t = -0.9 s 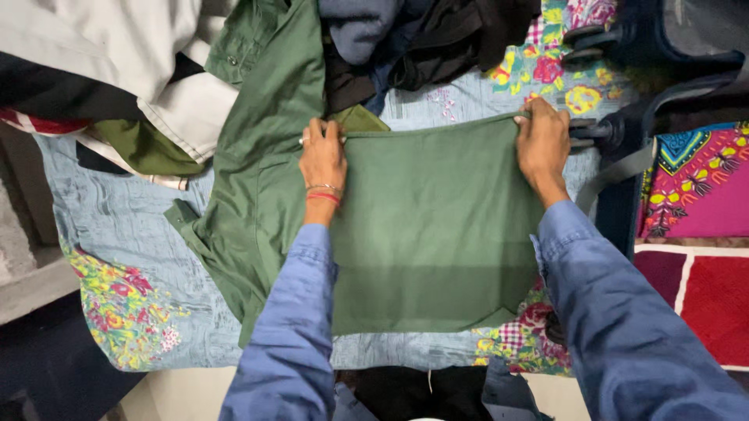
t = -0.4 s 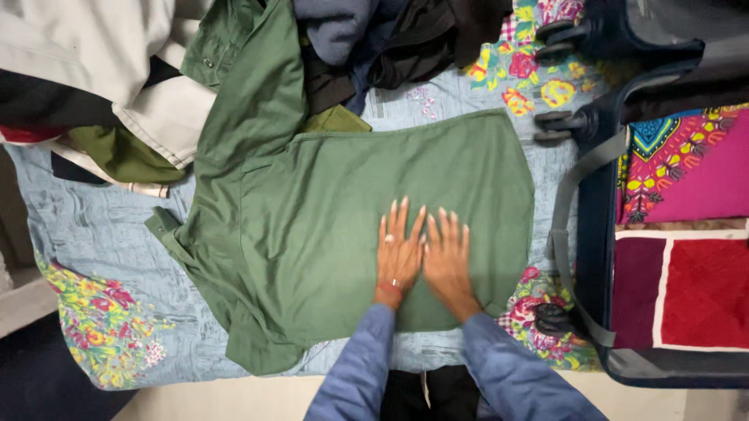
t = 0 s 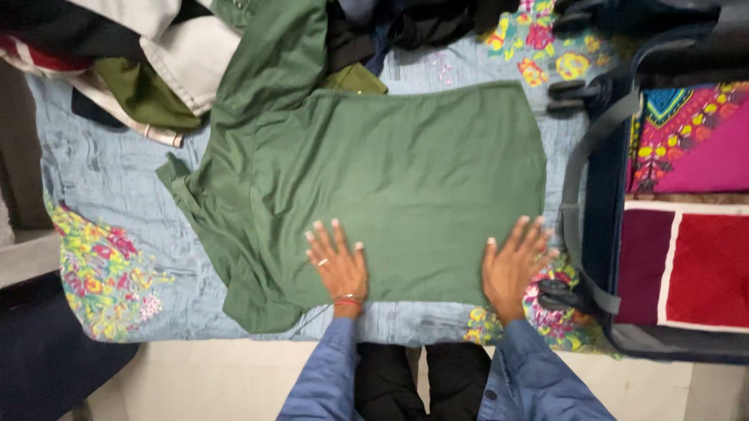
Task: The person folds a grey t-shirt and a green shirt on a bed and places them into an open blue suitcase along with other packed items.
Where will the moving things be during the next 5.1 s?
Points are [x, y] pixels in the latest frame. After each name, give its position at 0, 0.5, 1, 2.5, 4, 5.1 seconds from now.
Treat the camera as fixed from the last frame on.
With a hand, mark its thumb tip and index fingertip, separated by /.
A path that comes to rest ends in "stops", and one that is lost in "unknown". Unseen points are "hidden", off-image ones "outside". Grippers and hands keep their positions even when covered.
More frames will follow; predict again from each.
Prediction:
green long-sleeved shirt: [357, 193] [349, 198] [349, 198] [353, 180] [349, 184] [336, 192]
left hand: [363, 246]/[337, 220] [385, 280]/[374, 249] [367, 316]/[371, 266] [335, 259]/[327, 249] [369, 268]/[353, 238] [243, 265]/[232, 252]
right hand: [484, 243]/[518, 219] [485, 278]/[513, 251] [453, 330]/[459, 271] [504, 252]/[499, 248] [463, 256]/[484, 224] [301, 276]/[308, 258]

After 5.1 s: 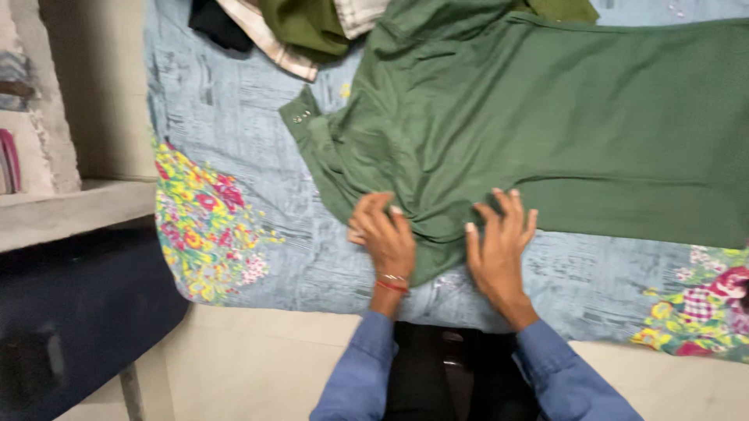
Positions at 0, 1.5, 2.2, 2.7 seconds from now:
green long-sleeved shirt: [544, 123] [513, 124] [506, 116] [511, 121]
left hand: [397, 211]/[388, 194] [311, 115]/[305, 112] [352, 75]/[335, 64] [347, 63]/[333, 50]
right hand: [470, 227]/[481, 206] [347, 313]/[335, 299] [348, 240]/[358, 218] [353, 236]/[366, 229]

